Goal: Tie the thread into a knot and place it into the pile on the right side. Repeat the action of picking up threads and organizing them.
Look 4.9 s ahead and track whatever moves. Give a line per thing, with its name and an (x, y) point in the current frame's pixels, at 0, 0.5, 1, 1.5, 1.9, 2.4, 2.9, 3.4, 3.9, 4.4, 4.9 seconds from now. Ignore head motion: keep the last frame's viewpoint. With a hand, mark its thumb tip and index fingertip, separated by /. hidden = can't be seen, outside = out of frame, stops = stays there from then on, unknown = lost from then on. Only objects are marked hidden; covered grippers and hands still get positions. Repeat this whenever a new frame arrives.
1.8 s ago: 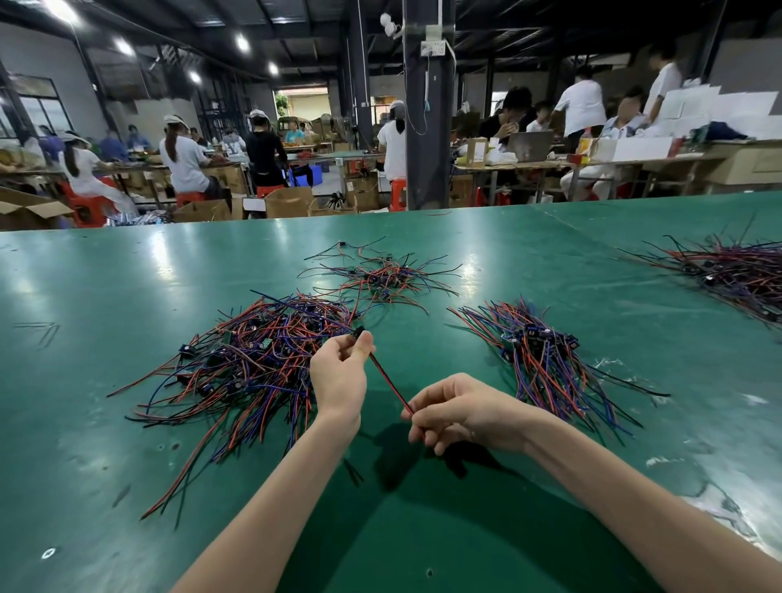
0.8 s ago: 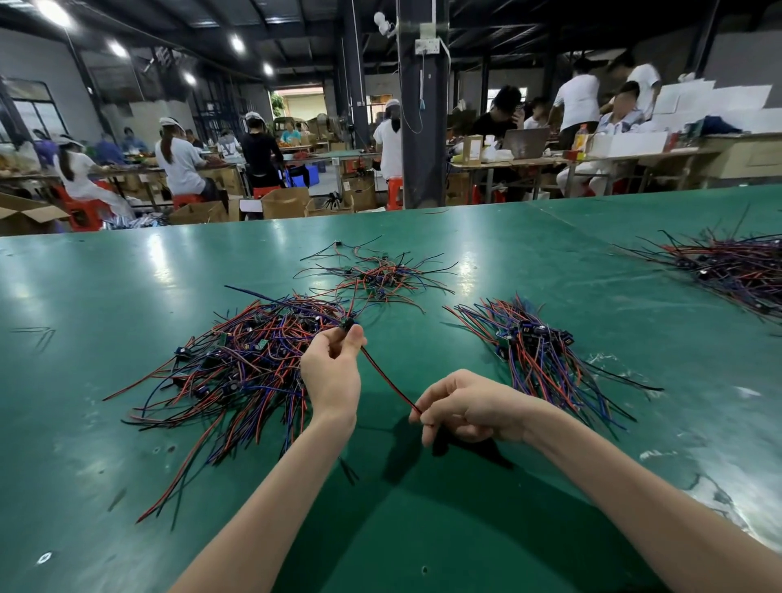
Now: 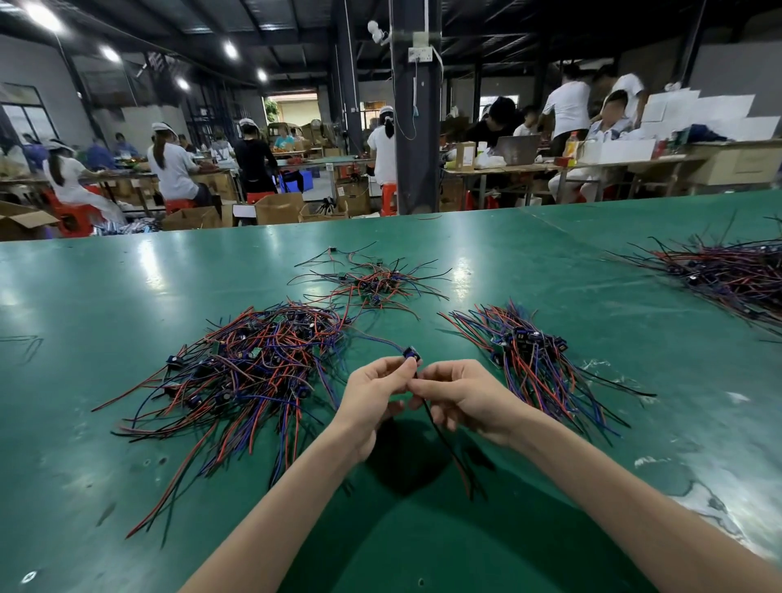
red, black and blue wires with small module: (411, 356) (501, 345) hidden hidden hidden hidden hidden hidden hidden hidden hidden
red, black and blue wires with small module: hidden hidden hidden hidden (421, 372) (436, 373) (428, 397) (426, 400) (420, 411) (421, 398) (420, 397)
left hand: (417, 362)/(422, 366) (409, 368)/(423, 385) (356, 358)/(351, 353) (348, 353)/(352, 351) (435, 387)/(440, 390) (401, 361)/(407, 376) (419, 365)/(420, 374) (418, 366)/(421, 369) (346, 328)/(347, 334) (347, 318)/(360, 329) (407, 353)/(408, 365)
right hand: (406, 387)/(409, 391) (499, 335)/(494, 353) (510, 337)/(511, 335) (472, 359)/(464, 360) (448, 360)/(445, 376) (437, 369)/(426, 373) (416, 380)/(416, 397) (415, 380)/(413, 403) (404, 395)/(403, 420) (410, 377)/(406, 401) (410, 378)/(408, 401)

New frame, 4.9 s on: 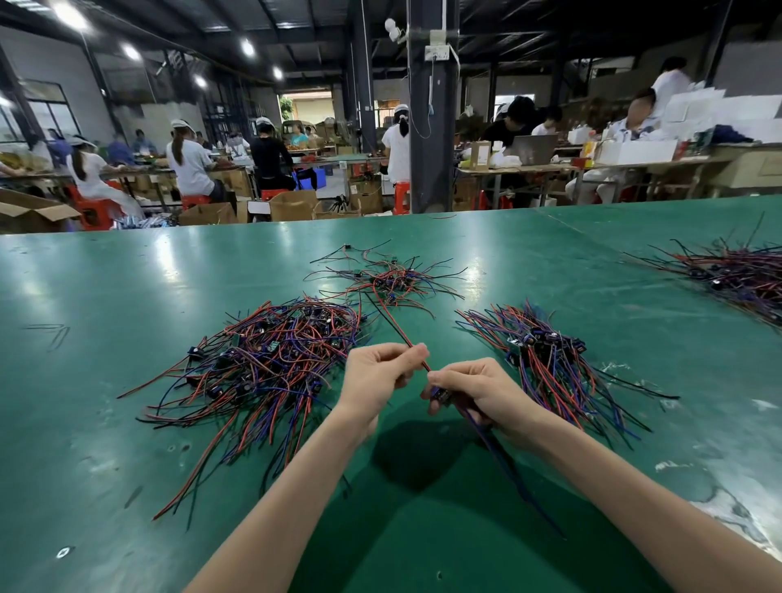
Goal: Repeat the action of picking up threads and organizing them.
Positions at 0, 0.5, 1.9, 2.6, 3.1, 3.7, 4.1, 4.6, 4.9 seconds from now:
red, black and blue wires with small module: (437, 394) (434, 408) (449, 371) (415, 351) (338, 322) (398, 334) (416, 349) (346, 321) (372, 325)
left hand: (425, 350)/(426, 362) (363, 320)/(363, 327) (465, 387)/(459, 395) (430, 358)/(429, 376) (349, 321)/(351, 343) (414, 343)/(412, 355) (429, 357)/(430, 371) (360, 326)/(362, 343) (389, 331)/(387, 342)
right hand: (428, 374)/(426, 397) (420, 387)/(419, 411) (440, 353)/(430, 367) (425, 380)/(432, 392) (409, 410)/(419, 420) (419, 372)/(417, 398) (424, 380)/(429, 396) (411, 405)/(422, 418) (415, 382)/(422, 410)

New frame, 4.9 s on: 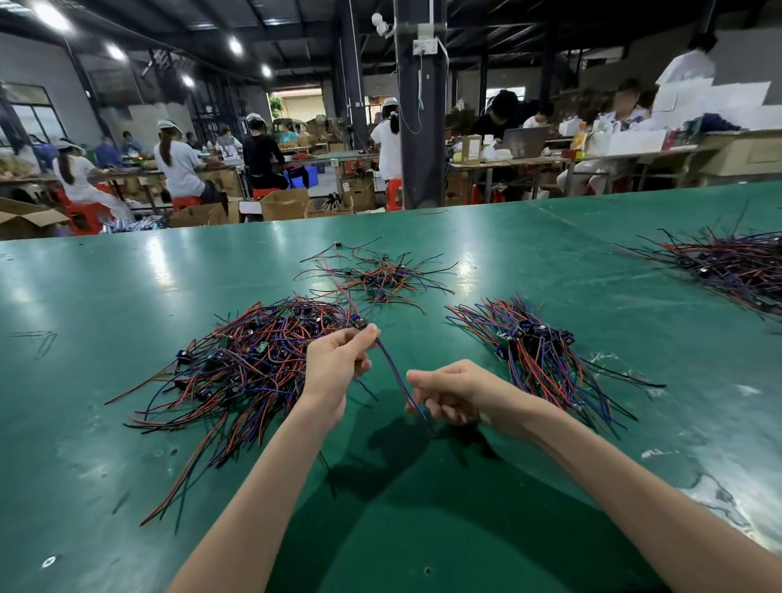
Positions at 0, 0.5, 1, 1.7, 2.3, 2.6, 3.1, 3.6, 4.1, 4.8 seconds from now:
red, black and blue wires with small module: (359, 323) (400, 343) (328, 318) (417, 357) (421, 361) (462, 312) (528, 332) hidden hidden hidden
left hand: (377, 328)/(375, 339) (415, 353)/(413, 364) (344, 320)/(345, 331) (428, 371)/(432, 380) (443, 390)/(444, 383) (438, 386)/(443, 381) (423, 379)/(430, 376) (273, 324)/(265, 312) (238, 337)/(249, 346) (244, 360)/(260, 370)
right hand: (402, 379)/(410, 407) (413, 379)/(421, 396) (404, 397)/(418, 414) (418, 356)/(433, 384) (423, 366)/(431, 371) (463, 321)/(465, 326) (535, 330)/(540, 339) (486, 332)/(495, 330) (457, 346)/(463, 348) (451, 351)/(457, 357)

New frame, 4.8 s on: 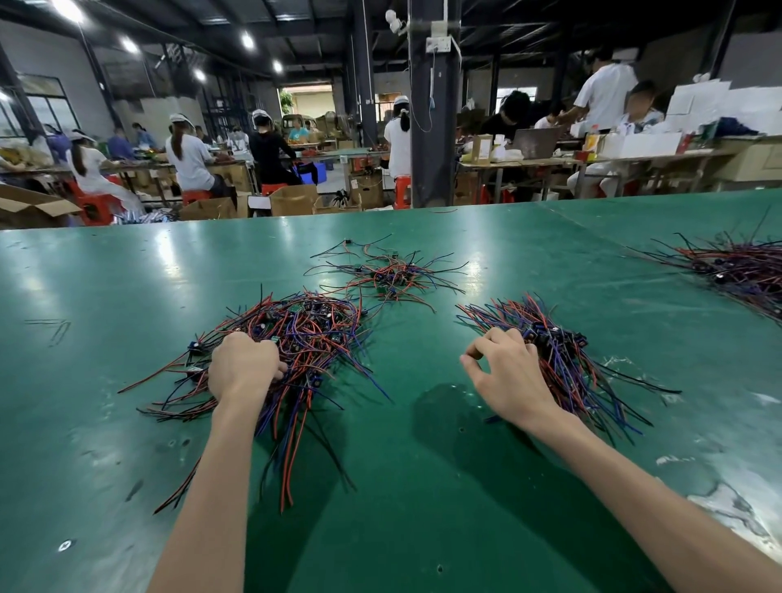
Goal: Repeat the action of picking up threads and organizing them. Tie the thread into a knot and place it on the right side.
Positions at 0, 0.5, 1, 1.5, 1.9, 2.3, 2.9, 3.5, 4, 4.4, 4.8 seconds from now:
red, black and blue wires with small module: hidden (240, 314) (263, 243) (443, 335) (454, 340) (444, 362) (438, 385) (439, 397) (438, 393) (438, 395) (435, 400)
left hand: (256, 352)/(272, 363) (203, 306)/(223, 300) (207, 220)/(230, 207) (378, 296)/(398, 302) (422, 383)/(437, 393) (427, 342)/(437, 355) (442, 356)/(440, 368) (438, 356)/(437, 364) (428, 347)/(425, 357) (397, 326)/(395, 333) (374, 315)/(373, 321)
right hand: (463, 350)/(468, 356) (457, 356)/(462, 361) (447, 364)/(450, 365) (460, 336)/(442, 335) (454, 340)/(445, 335) (455, 371)/(420, 359) (429, 380)/(408, 382) (428, 380)/(414, 399) (423, 379)/(417, 402) (422, 380)/(417, 406) (417, 383)/(413, 411)

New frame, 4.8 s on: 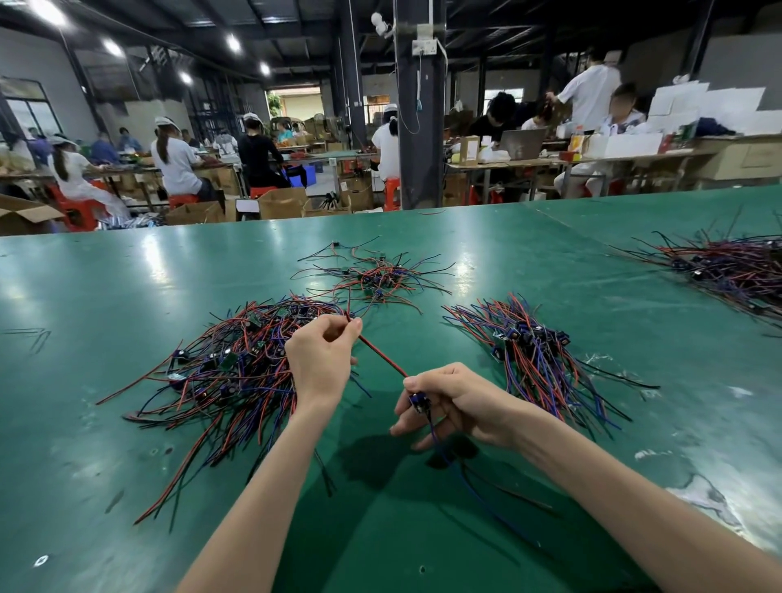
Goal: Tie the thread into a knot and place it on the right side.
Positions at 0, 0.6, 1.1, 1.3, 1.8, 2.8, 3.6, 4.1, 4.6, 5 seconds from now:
red, black and blue wires with small module: (419, 401) (418, 405) (417, 407) (418, 401) (420, 391) (418, 401) (415, 409) (414, 416) (415, 411) (423, 389)
left hand: (358, 318)/(357, 324) (349, 318)/(351, 326) (349, 313)/(352, 321) (371, 314)/(374, 320) (420, 354)/(416, 356) (368, 317)/(361, 327) (344, 317)/(345, 327) (347, 319)/(343, 326) (347, 306)/(349, 318) (422, 352)/(421, 356)
right hand: (400, 385)/(397, 413) (399, 388)/(397, 415) (399, 393)/(399, 403) (403, 385)/(411, 389) (407, 374)/(414, 379) (402, 384)/(411, 389) (397, 396)/(408, 401) (396, 401)/(410, 406) (399, 396)/(411, 401) (412, 371)/(420, 376)

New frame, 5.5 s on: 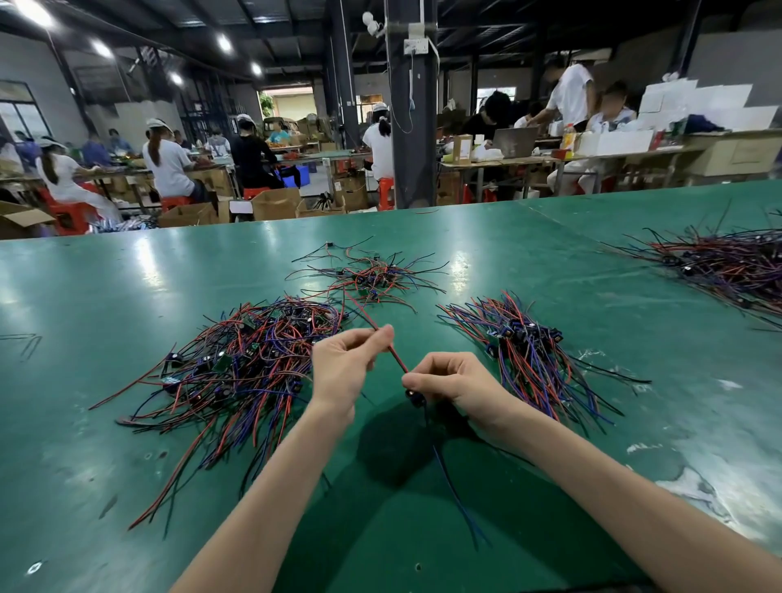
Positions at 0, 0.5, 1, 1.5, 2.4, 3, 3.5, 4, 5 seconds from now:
red, black and blue wires with small module: (415, 397) (407, 407) (407, 408) (408, 412) (409, 413) (412, 410) (409, 412) (418, 381) (403, 352)
left hand: (392, 329)/(390, 342) (341, 308)/(339, 319) (340, 309)/(339, 318) (332, 308)/(341, 320) (328, 311)/(343, 314) (331, 307)/(345, 311) (332, 308)/(346, 311) (368, 316)/(376, 327) (419, 358)/(416, 365)
right hand: (401, 382)/(412, 386) (393, 394)/(405, 399) (394, 393)/(407, 400) (391, 397)/(403, 402) (392, 394)/(397, 404) (395, 389)/(395, 397) (393, 392)/(396, 402) (405, 363)/(409, 368) (408, 387)/(413, 372)

